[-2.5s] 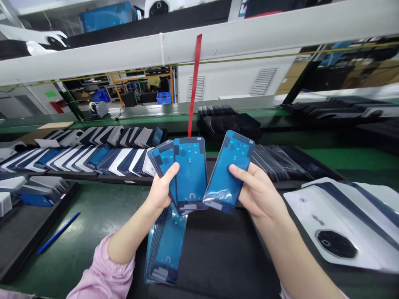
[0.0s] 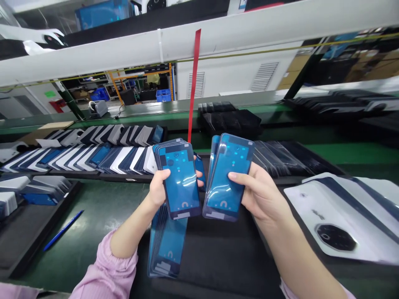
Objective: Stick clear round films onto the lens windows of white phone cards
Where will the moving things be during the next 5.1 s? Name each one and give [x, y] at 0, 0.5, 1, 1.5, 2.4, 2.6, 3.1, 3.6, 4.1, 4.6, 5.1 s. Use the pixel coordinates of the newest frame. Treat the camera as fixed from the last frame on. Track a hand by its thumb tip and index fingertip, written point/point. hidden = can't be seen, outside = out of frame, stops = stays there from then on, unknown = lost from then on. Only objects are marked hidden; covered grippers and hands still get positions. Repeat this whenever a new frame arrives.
stack of white phone cards with blue film backs: [218, 178] [202, 176] [217, 180] [203, 179] [207, 179] [202, 180] [207, 178] [218, 214] [217, 245] [198, 230] [197, 196]
left hand: [172, 168]/[192, 162] [168, 154]/[182, 156] [170, 164]/[191, 157] [186, 167]/[182, 157] [177, 164]/[182, 159] [182, 165]/[179, 158] [169, 164]/[190, 163] [236, 247]/[194, 178] [234, 284]/[220, 229] [220, 249]/[199, 191] [202, 213]/[198, 154]
right hand: [224, 171]/[216, 159] [214, 172]/[212, 161] [226, 175]/[223, 157] [211, 174]/[209, 156] [218, 177]/[215, 156] [211, 177]/[209, 159] [215, 178]/[216, 163] [209, 226]/[224, 207] [199, 286]/[205, 230] [186, 289]/[187, 201] [187, 227]/[190, 174]

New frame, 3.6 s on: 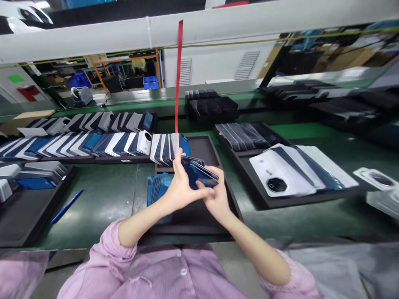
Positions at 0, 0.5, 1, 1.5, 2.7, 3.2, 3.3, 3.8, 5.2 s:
stack of white phone cards with blue film backs: [199, 172] [199, 195] [184, 178] [183, 156] [180, 157] [180, 155] [184, 149] [194, 162] [168, 149]
left hand: [211, 190]/[182, 149] [210, 215]/[201, 183] [198, 182]/[185, 152] [187, 161]/[184, 126] [187, 156]/[184, 128] [189, 163]/[180, 124] [190, 170]/[173, 118] [196, 181]/[194, 136] unknown
right hand: [193, 181]/[204, 168] [187, 222]/[191, 190] [177, 211]/[176, 166] [176, 174]/[178, 146] [175, 177]/[177, 151] [173, 179]/[178, 146] [174, 175]/[178, 142] [175, 172]/[174, 144] [172, 164]/[173, 143]

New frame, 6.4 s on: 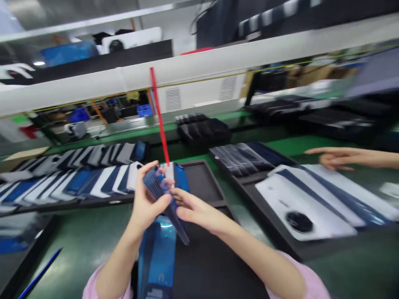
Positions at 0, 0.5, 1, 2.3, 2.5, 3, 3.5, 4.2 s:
stack of white phone cards with blue film backs: [165, 201] [171, 202] [172, 206] [168, 206] [169, 206] [168, 205] [168, 205] [204, 239]
left hand: [172, 197]/[156, 167] [176, 210]/[166, 165] [181, 204]/[165, 168] [173, 199]/[166, 167] [174, 198]/[166, 166] [176, 204]/[166, 167] [184, 238]/[175, 187] [218, 275]/[216, 232]
right hand: [176, 213]/[163, 195] [164, 228]/[162, 196] [166, 227]/[161, 206] [164, 239]/[160, 194] [164, 239]/[160, 196] [160, 235]/[161, 194] [172, 232]/[163, 181] [187, 273]/[188, 221]

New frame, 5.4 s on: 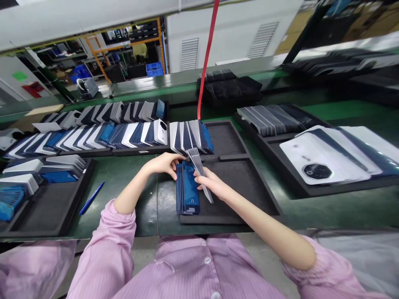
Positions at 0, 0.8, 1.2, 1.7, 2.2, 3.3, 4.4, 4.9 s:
stack of white phone cards with blue film backs: [199, 173] [206, 169] [198, 168] [198, 171] [197, 172] [194, 175] [218, 172] [219, 177]
left hand: [179, 183]/[185, 161] [185, 186]/[187, 165] [192, 178]/[192, 163] [192, 174]/[191, 166] [189, 173]/[189, 162] [187, 176]/[186, 167] [199, 174]/[202, 132] [214, 171]/[216, 142]
right hand: [193, 179]/[194, 175] [197, 172]/[197, 171] [189, 173]/[191, 172] [188, 177]/[192, 174] [186, 176]/[189, 174] [184, 181]/[188, 177] [233, 173]/[199, 173] [233, 185]/[198, 182]

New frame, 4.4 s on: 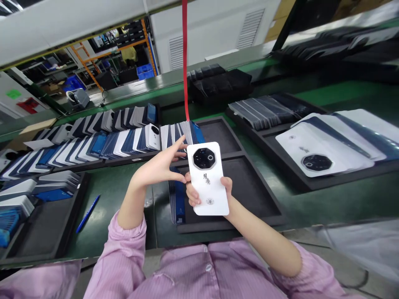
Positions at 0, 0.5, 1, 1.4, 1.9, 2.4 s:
stack of white phone cards with blue film backs: [208, 179] [209, 185] [199, 176] [194, 176] stops
left hand: [189, 182]/[189, 137] [202, 179]/[203, 146] [209, 181]/[205, 148] [203, 177]/[203, 148] [201, 186]/[203, 148] [204, 185]/[205, 147]
right hand: [222, 179]/[189, 181] [222, 193]/[189, 190] unknown

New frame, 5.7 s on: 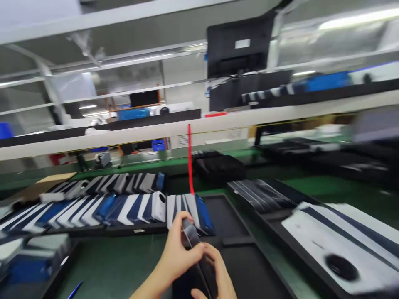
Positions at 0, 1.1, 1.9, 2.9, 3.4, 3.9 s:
stack of white phone cards with blue film backs: [196, 253] [191, 230] [190, 232] hidden hidden [195, 247]
left hand: [202, 251]/[193, 226] [202, 241]/[187, 200] [200, 244]/[186, 201] unknown
right hand: [196, 279]/[199, 254] [188, 257]/[180, 234] [185, 263]/[178, 233] unknown

